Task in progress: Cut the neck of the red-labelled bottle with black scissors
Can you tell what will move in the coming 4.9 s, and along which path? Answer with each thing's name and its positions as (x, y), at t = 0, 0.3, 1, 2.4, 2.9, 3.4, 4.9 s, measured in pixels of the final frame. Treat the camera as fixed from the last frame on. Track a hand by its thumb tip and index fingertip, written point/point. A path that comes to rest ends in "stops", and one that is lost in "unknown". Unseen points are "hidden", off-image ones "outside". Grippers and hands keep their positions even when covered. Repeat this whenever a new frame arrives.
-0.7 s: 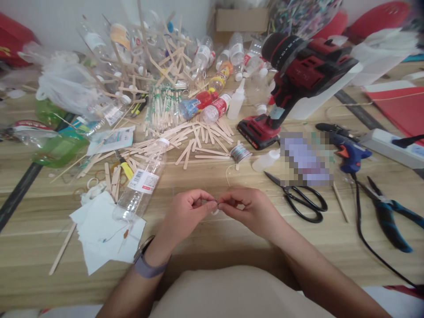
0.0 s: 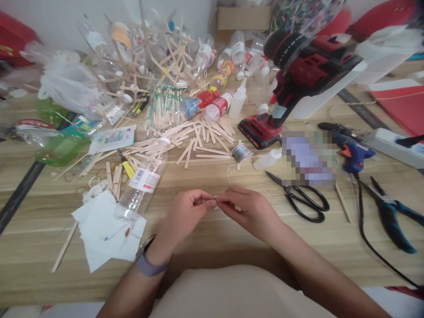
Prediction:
small white plastic ring: (216, 202) (216, 197) (211, 199) (213, 201) (219, 214) (216, 204) hidden
left hand: (217, 200)/(216, 204) (218, 201)/(218, 203) (218, 208)/(214, 214) (212, 209)/(212, 214) (209, 205)/(208, 212) (207, 204)/(210, 207) (210, 206)/(215, 209)

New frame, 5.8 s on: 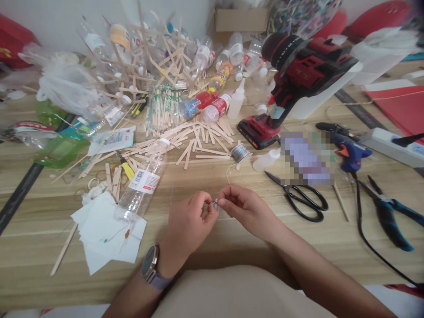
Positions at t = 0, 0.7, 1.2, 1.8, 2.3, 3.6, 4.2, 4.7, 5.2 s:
small white plastic ring: hidden hidden hidden hidden (221, 218) (228, 223) (217, 212) (216, 201) (216, 205)
left hand: (206, 204)/(209, 207) (209, 204)/(212, 208) (211, 206)/(215, 209) (215, 209)/(216, 214) (216, 210)/(217, 215) (207, 213)/(198, 227) (208, 204)/(205, 221) (205, 199)/(204, 214) (209, 198)/(203, 212)
right hand: (216, 199)/(221, 206) (218, 202)/(220, 208) (216, 206)/(222, 208) (217, 214)/(225, 208) (220, 203)/(224, 207) (236, 200)/(236, 207) (224, 199)/(227, 210) (226, 191)/(229, 201) (221, 197)/(222, 206)

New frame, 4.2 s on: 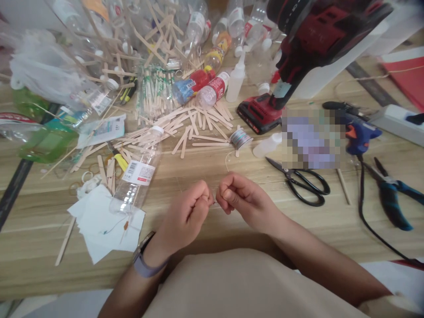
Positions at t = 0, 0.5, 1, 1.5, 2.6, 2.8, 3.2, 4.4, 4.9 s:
small white plastic ring: (215, 201) (214, 190) (213, 194) (209, 197) hidden hidden hidden (219, 179) (216, 180)
thin dark thread: hidden (217, 193) hidden hidden hidden hidden hidden (222, 184) (219, 184)
left hand: (206, 194)/(202, 211) (203, 189)/(202, 204) (206, 188)/(200, 202) (203, 187)/(200, 200) (211, 196)/(212, 205) (210, 196)/(212, 204) (210, 196)/(213, 205) (212, 183)/(210, 190) (214, 186)/(215, 192)
right hand: (222, 188)/(226, 199) (224, 180)/(228, 190) (219, 186)/(221, 195) (212, 193)/(218, 205) (217, 193)/(213, 201) (218, 193)/(213, 201) (216, 194)/(212, 201) (230, 167)/(231, 174) (224, 173)/(227, 174)

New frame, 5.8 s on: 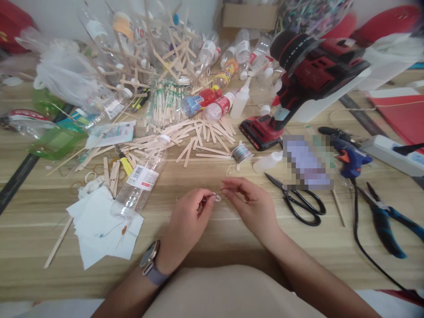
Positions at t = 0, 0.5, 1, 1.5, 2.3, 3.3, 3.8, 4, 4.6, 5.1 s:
small white plastic ring: (217, 198) (217, 198) (217, 201) (216, 206) (217, 212) (214, 212) (218, 212) (216, 211) (215, 200) (215, 191)
right hand: (225, 189)/(220, 184) (225, 191)/(217, 182) (225, 193)/(215, 184) (220, 196)/(211, 188) (219, 197)/(216, 191) (218, 202)/(215, 190) (219, 200)/(215, 192) (218, 200)/(216, 198) (218, 200)/(217, 204) (221, 199)/(221, 205)

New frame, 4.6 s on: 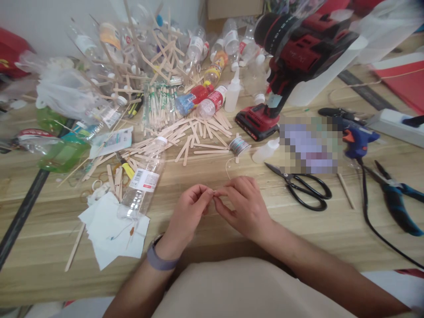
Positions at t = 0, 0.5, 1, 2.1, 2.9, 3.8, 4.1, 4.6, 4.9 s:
small white plastic ring: (215, 195) (214, 186) (214, 182) hidden hidden (216, 200) (217, 202) (218, 194) (223, 202)
left hand: (215, 189)/(211, 199) (214, 193)/(214, 197) (213, 191)/(215, 193) (213, 197)/(218, 200) (207, 195)/(210, 202) (208, 193)/(212, 199) (210, 193)/(212, 199) (206, 191)/(210, 196) (209, 199)/(214, 202)
right hand: (217, 194)/(217, 198) (220, 193)/(220, 199) (219, 194)/(216, 198) (221, 193)/(225, 200) (216, 195)/(218, 195) (214, 193)/(214, 192) (214, 194)/(214, 195) (227, 185)/(227, 190) (228, 188)/(231, 192)

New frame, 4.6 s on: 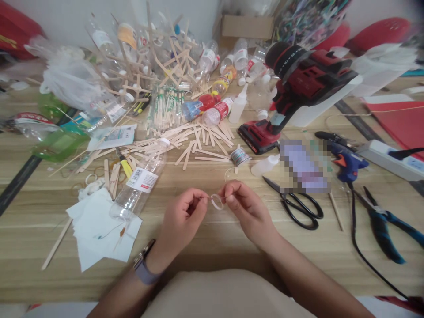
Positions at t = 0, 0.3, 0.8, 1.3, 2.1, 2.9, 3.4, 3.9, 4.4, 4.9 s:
small white plastic ring: (217, 202) (222, 212) (220, 211) (220, 206) (221, 198) (216, 198) (213, 198) stops
left hand: (205, 198)/(208, 204) (207, 207)/(212, 210) (209, 208)/(214, 210) (211, 211)/(215, 211) (215, 206)/(215, 209) (217, 203)/(219, 207) (214, 207)/(218, 211) (214, 204)/(217, 207) (214, 206)/(216, 206) (211, 208)/(215, 207)
right hand: (227, 195)/(226, 199) (229, 198)/(230, 201) (229, 196)/(230, 204) (223, 207)/(220, 215) (224, 206)/(223, 216) (224, 193)/(227, 197) (219, 199)/(221, 208) (222, 197)/(226, 195) (221, 197)/(224, 196) (216, 206)/(223, 201)

